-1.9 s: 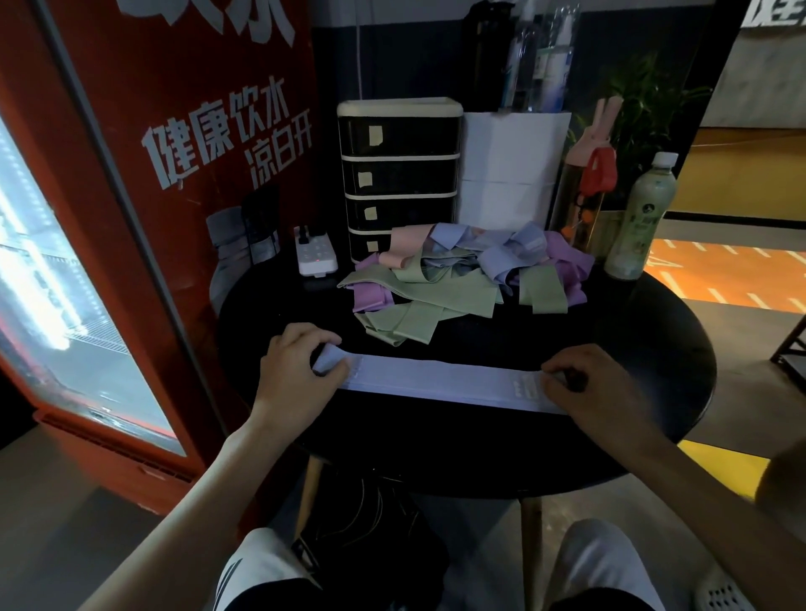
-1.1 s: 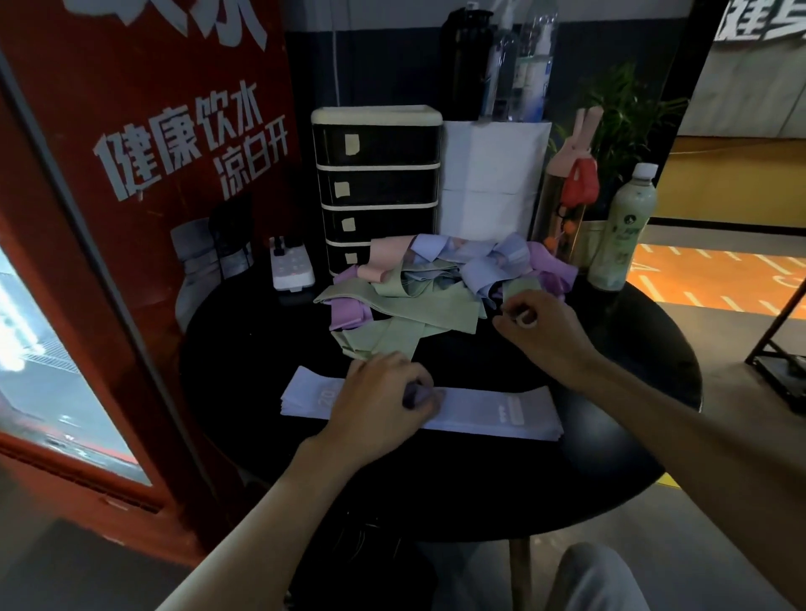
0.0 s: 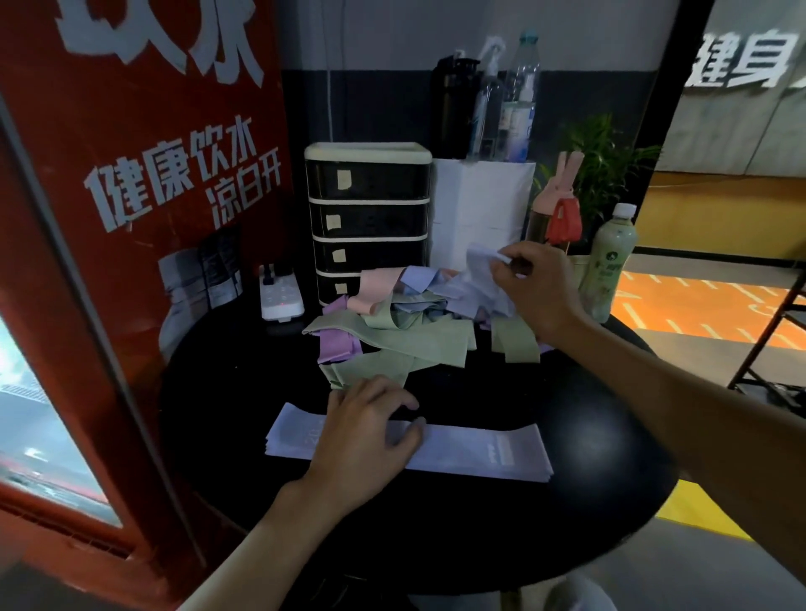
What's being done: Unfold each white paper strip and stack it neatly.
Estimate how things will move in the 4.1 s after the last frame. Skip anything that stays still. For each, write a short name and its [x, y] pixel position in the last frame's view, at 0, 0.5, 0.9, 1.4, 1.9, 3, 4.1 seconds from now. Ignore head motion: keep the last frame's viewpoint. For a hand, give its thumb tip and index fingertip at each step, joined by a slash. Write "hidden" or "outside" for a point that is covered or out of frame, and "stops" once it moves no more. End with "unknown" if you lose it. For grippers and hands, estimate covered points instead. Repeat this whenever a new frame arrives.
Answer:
pale lavender strip: [485, 280] [482, 308] [474, 342] [463, 346] [474, 326] [432, 265] [403, 433]
left hand: [424, 420]/[418, 411] [467, 313]/[452, 301] [450, 297]/[445, 291] [429, 255]/[446, 250] [452, 245]/[452, 227] [357, 125]/[364, 125] [287, 371]/[283, 383]
right hand: [498, 264]/[494, 271] [504, 273]/[510, 289] [506, 282]/[503, 292] [481, 287]/[495, 255] [473, 271]/[471, 267] [462, 316]/[455, 294] [519, 409]/[522, 416]

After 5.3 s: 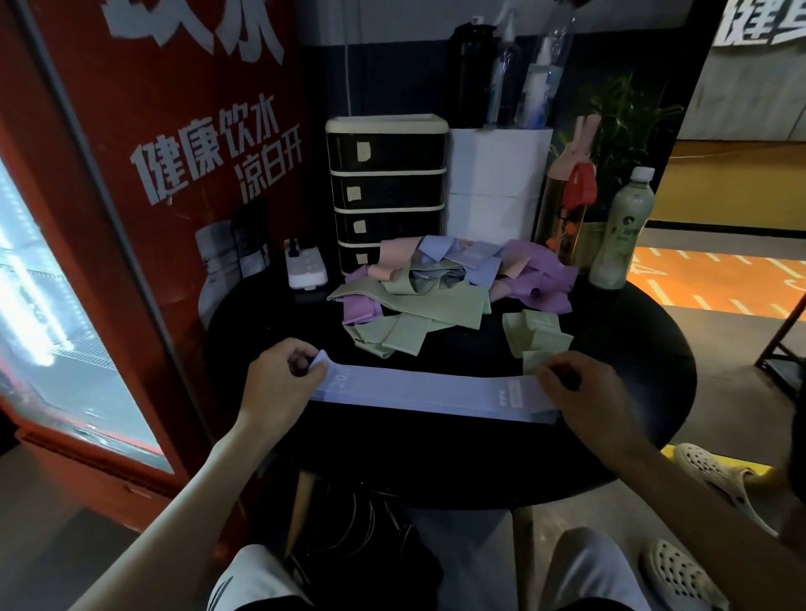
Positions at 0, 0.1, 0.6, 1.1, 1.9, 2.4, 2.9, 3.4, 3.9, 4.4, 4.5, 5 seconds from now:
pale lavender strip: [476, 261] [476, 261] [476, 261] [476, 261] [467, 256] [471, 258] [493, 258] [499, 273] [510, 282] [491, 274] [489, 273] [445, 323]
left hand: [325, 364]/[320, 363] [326, 364]/[320, 361] [363, 356]/[355, 345] [450, 376]/[438, 383] [449, 375]/[439, 377] [450, 375]/[440, 375] [467, 286]/[466, 287] [509, 259]/[505, 254] [482, 296]/[474, 312] [433, 293]/[418, 313] [418, 297]/[414, 309] [350, 314]/[350, 303]
right hand: [543, 370]/[538, 373] [542, 370]/[536, 372] [535, 376]/[536, 378] [505, 290]/[504, 298] [480, 261]/[472, 267] [481, 244]/[490, 251] [519, 247]/[519, 218] [541, 233]/[539, 180] [577, 207]/[584, 161] [602, 204]/[593, 192] [597, 217]/[589, 203] [558, 302]/[563, 297]

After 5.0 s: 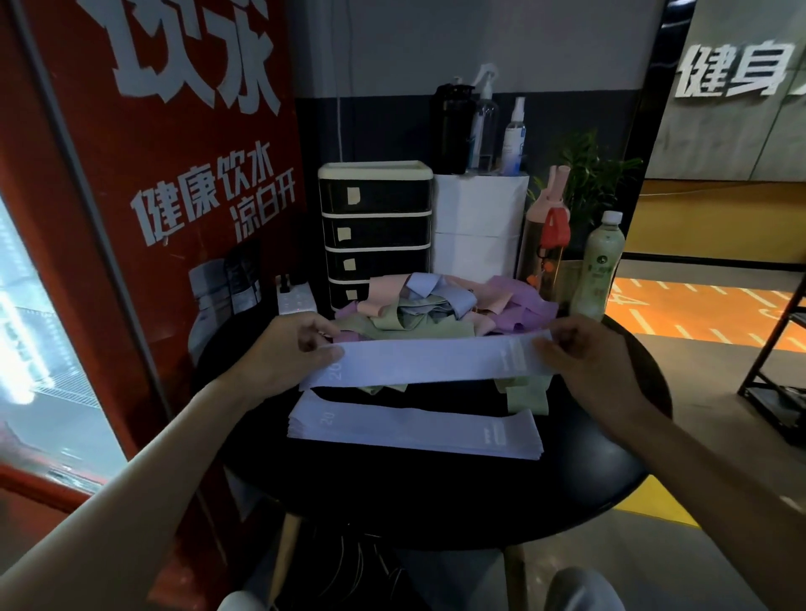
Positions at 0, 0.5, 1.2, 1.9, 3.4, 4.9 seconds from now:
pale lavender strip: [431, 360] [418, 411] [413, 425] stops
pale lavender strip: [435, 287] [435, 287] [435, 287] [435, 287] [437, 289] [459, 301]
left hand: [339, 353]/[339, 341] [329, 373]/[318, 349] [325, 392]/[321, 362] [322, 391]/[327, 379] [422, 393]/[408, 382] [433, 263]/[425, 254]
right hand: [537, 340]/[541, 336] [525, 402]/[530, 390] [520, 413]/[522, 405] [520, 420]/[517, 407] [460, 295]/[460, 297] [461, 254]/[459, 242]

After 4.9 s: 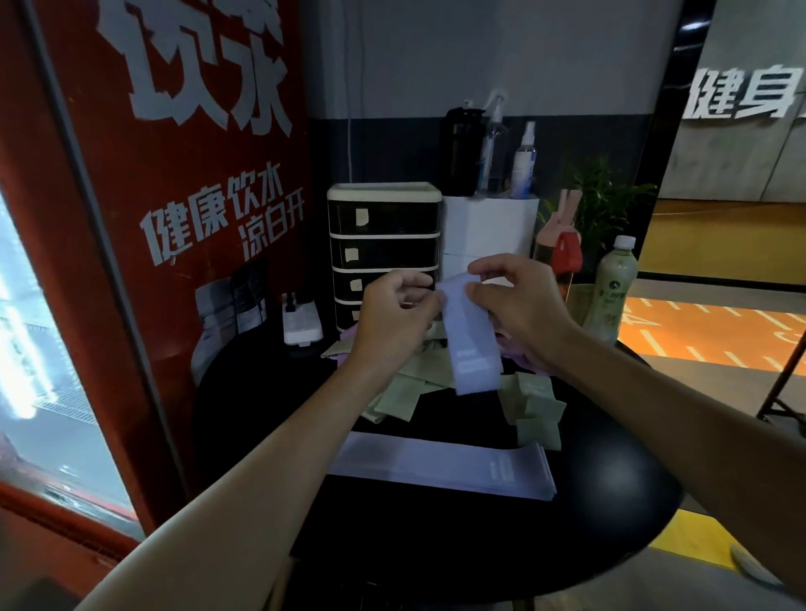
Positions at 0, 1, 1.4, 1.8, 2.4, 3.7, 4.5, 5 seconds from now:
pale lavender strip: [469, 334] [445, 356] [434, 375] [427, 378] [434, 391] [419, 460] stops
left hand: [441, 291]/[433, 281] [414, 331]/[417, 335] [397, 358]/[395, 366] [387, 368]/[393, 379] [327, 381]/[328, 388] [318, 424]/[320, 408] [414, 417]/[402, 401] [415, 416]/[404, 393]
right hand: [471, 281]/[468, 269] [499, 357]/[492, 356] [509, 356]/[509, 366] [511, 340]/[509, 350] [533, 366]/[529, 374] [526, 458]/[524, 451] [438, 353]/[440, 355] [416, 345]/[420, 343]

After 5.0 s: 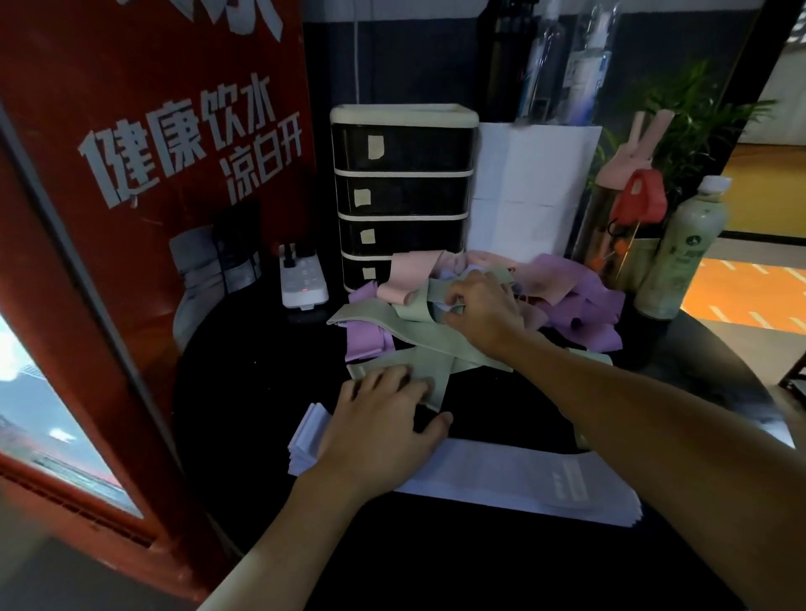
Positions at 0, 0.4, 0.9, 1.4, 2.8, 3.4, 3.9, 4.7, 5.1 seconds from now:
pale lavender strip: [455, 302] [452, 278] [507, 250] [558, 277] [594, 317] [583, 313] [602, 265] [469, 344] [459, 427]
left hand: [447, 406]/[430, 374] [446, 407]/[429, 382] [439, 366]/[435, 352] [530, 256]/[534, 235] [609, 228]/[633, 231] [624, 137]/[614, 135] [597, 27]/[603, 37] [312, 203]/[323, 218] [302, 356]/[300, 365]
right hand: [442, 312]/[447, 310] [472, 276]/[469, 287] [532, 222]/[522, 224] [608, 212]/[616, 227] [665, 202]/[689, 124] [626, 197]/[660, 116] [591, 236]/[597, 181] [613, 411]/[583, 361] [608, 438]/[618, 423]

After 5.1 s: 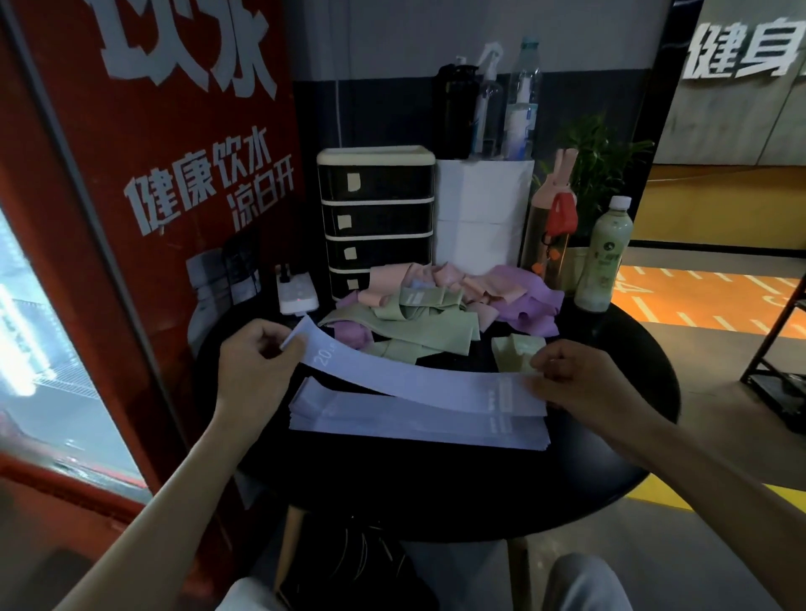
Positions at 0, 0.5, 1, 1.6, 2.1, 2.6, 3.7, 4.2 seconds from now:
pale lavender strip: [416, 382] [412, 413] [416, 414] [422, 418] stops
pale lavender strip: hidden hidden hidden [418, 283] [418, 283] [413, 281] [415, 280] [426, 243]
left hand: [299, 335]/[298, 341] [309, 375]/[301, 386] [309, 393]/[304, 390] [417, 350]/[405, 333] [427, 371]/[412, 354] [426, 376]/[412, 343] [421, 376]/[411, 345] [414, 361]/[407, 361]
right hand: [525, 386]/[531, 374] [521, 393]/[523, 389] [527, 402]/[525, 397] [498, 354]/[498, 357] [435, 284]/[434, 289] [414, 285]/[411, 284] [417, 282]/[412, 284] [444, 222]/[437, 224]

